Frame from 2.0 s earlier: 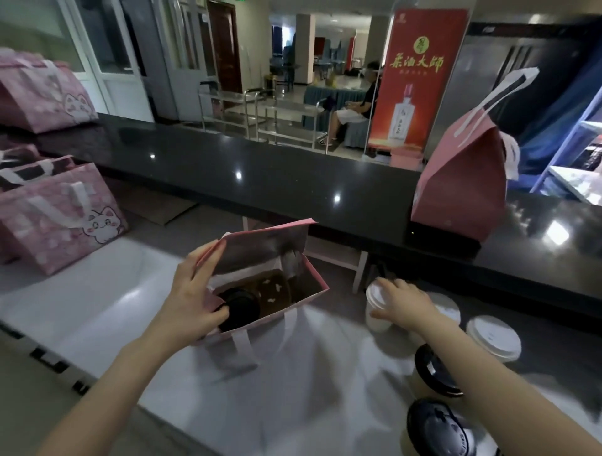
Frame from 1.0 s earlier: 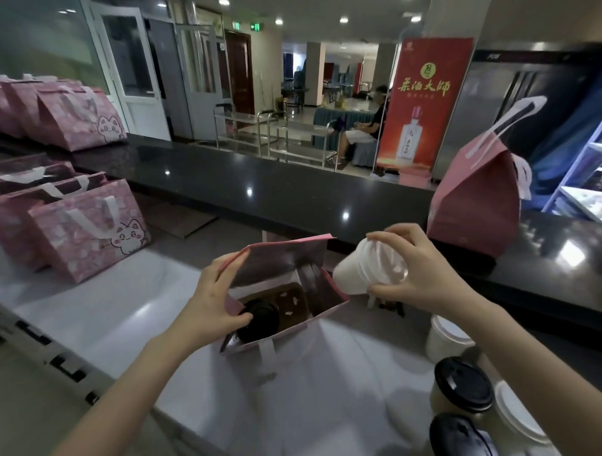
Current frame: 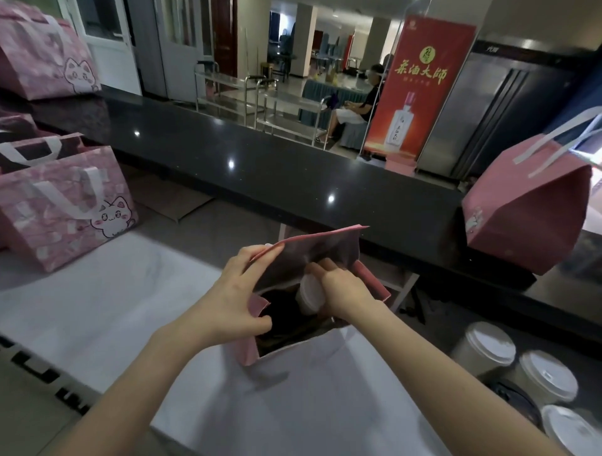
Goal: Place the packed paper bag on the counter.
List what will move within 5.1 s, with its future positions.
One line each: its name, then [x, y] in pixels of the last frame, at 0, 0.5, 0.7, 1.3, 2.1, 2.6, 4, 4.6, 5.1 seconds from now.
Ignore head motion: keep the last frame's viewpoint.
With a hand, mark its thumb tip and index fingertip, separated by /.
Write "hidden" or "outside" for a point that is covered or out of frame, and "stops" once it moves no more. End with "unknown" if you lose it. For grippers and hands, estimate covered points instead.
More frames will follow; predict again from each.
pink cat-print bag: [306, 306] [310, 311] [310, 309] [293, 306] [312, 334] [266, 308] [266, 308] [266, 308] [313, 343]
white paper cup with white lid: [310, 294] [313, 302] [313, 300] [326, 302] stops
white paper napkin: hidden hidden hidden hidden outside outside outside outside [384, 294]
left hand: [272, 317]/[282, 244] [263, 303]/[271, 237] [263, 297]/[266, 230] [279, 297]/[259, 228] [391, 316]/[398, 279] outside outside [583, 345]/[594, 339] [359, 348]/[345, 313]
right hand: [317, 312]/[304, 267] [310, 307]/[296, 271] [308, 307]/[293, 271] [340, 317]/[337, 315] [455, 356]/[448, 343] outside outside outside [404, 275]/[401, 271]

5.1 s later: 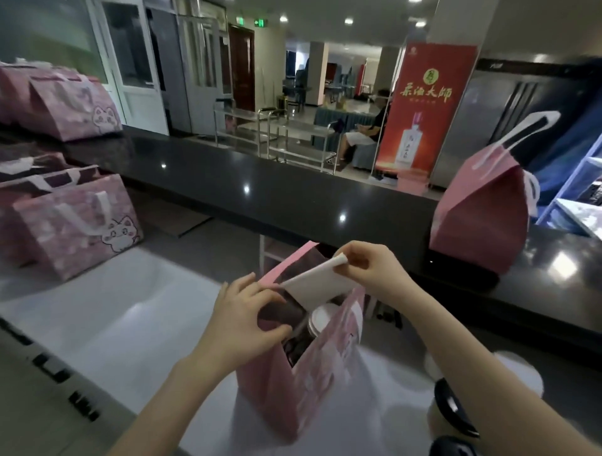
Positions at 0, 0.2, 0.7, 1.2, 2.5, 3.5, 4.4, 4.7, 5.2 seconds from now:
pink cat-print bag: [303, 353] [310, 358] [321, 359] [269, 333] hidden hidden hidden [269, 321] [269, 321]
white paper napkin: [317, 284] [308, 305] [312, 325] hidden hidden hidden hidden hidden hidden
bunch of wrapped black straws: hidden hidden hidden hidden outside outside outside outside [505, 329]
left hand: [289, 330]/[285, 302] [281, 340]/[280, 295] [284, 336]/[284, 279] [376, 306]/[380, 282] outside outside outside outside [475, 317]/[478, 292]
right hand: [337, 268]/[333, 264] [330, 284]/[319, 284] [322, 299]/[311, 284] [435, 314]/[426, 307] outside outside outside outside [551, 368]/[530, 350]

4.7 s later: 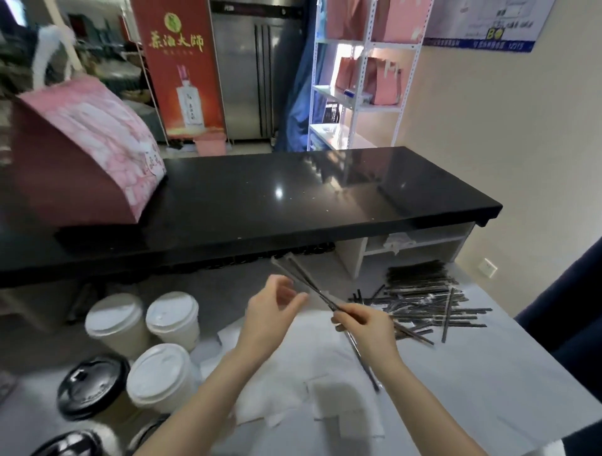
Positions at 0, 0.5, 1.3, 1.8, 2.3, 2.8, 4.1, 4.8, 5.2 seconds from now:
pink cat-print bag: [6, 386] [6, 386] [6, 386] [36, 406] [16, 405] [66, 381] [78, 375] [74, 377] [76, 380]
bunch of wrapped black straws: [334, 303] outside outside outside hidden hidden hidden hidden hidden
left hand: [306, 294]/[297, 284] outside outside outside outside outside outside outside outside
right hand: [335, 317]/[332, 317] [68, 321]/[44, 313] outside outside outside outside outside outside outside

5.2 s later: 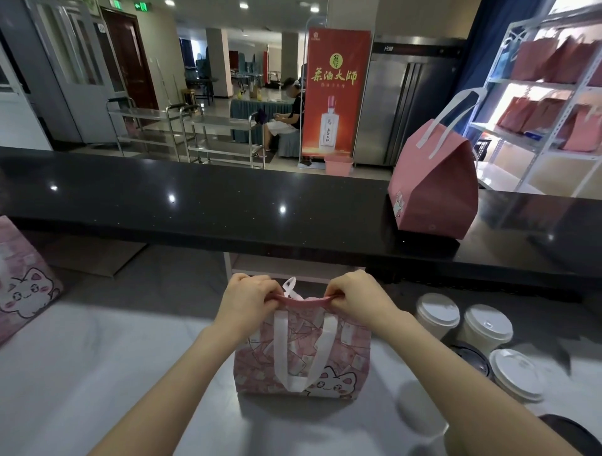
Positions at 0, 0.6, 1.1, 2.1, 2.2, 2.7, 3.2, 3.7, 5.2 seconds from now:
pink cat-print bag: [302, 348] [301, 352] [300, 347] [296, 372] [300, 376] [302, 388] [318, 352] [359, 200] [361, 179]
left hand: [283, 295]/[282, 293] [300, 295]/[299, 295] [254, 303]/[254, 301] [270, 455]/[260, 375] outside/[261, 381] outside/[266, 420] outside/[286, 396] [346, 288]/[329, 211] [344, 217]/[334, 175]
right hand: [328, 298]/[325, 299] [307, 299]/[303, 297] [354, 297]/[349, 295] [319, 416]/[334, 370] [317, 432]/[340, 383] outside/[345, 426] outside/[381, 402] [407, 293]/[426, 221] [376, 219]/[395, 189]

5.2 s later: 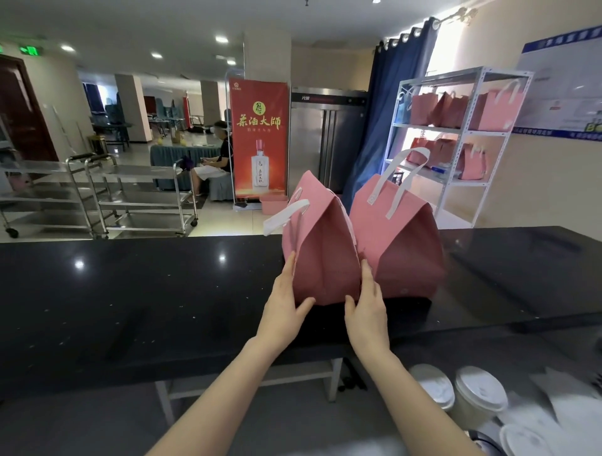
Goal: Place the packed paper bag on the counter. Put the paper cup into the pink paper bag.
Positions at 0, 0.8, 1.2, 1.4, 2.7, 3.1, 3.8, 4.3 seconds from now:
left hand: [312, 299]/[293, 251] outside unknown
right hand: [349, 296]/[365, 260] outside outside outside outside outside outside outside

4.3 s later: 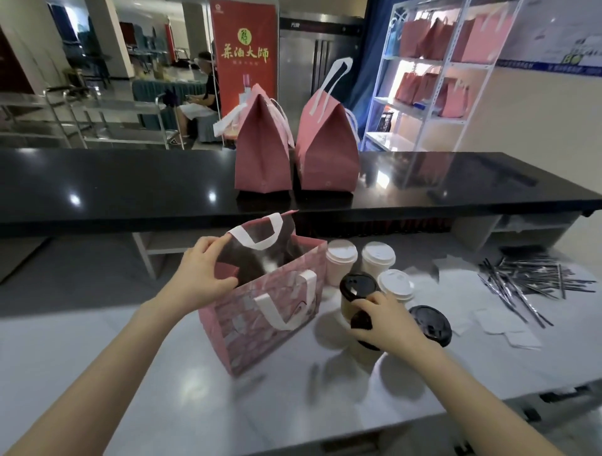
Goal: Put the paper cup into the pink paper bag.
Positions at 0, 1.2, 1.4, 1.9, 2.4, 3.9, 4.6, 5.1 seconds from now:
pink cat-print bag: [266, 296] [286, 312] [286, 310] [282, 306] [273, 298] [257, 288] [263, 289] [258, 291]
brown paper cup with black lid: [368, 334] [313, 307] [285, 311] [258, 322] [247, 312] stops
brown paper cup with black lid: [357, 292] [357, 292] [357, 292] [357, 292] [357, 292] [355, 298] [354, 292] [304, 267]
left hand: [235, 277]/[227, 234] [276, 348]/[256, 257] [270, 346]/[252, 252] [252, 342]/[242, 243] [215, 295]/[226, 235] [231, 271]/[209, 212] [235, 283]/[227, 221] [231, 290]/[231, 223]
right hand: [348, 329]/[351, 302] [331, 336]/[313, 278] [298, 332]/[280, 280] [271, 334]/[247, 297] [265, 316]/[243, 286] [347, 271]/[344, 258] [362, 308]/[353, 272] [328, 292]/[310, 236]

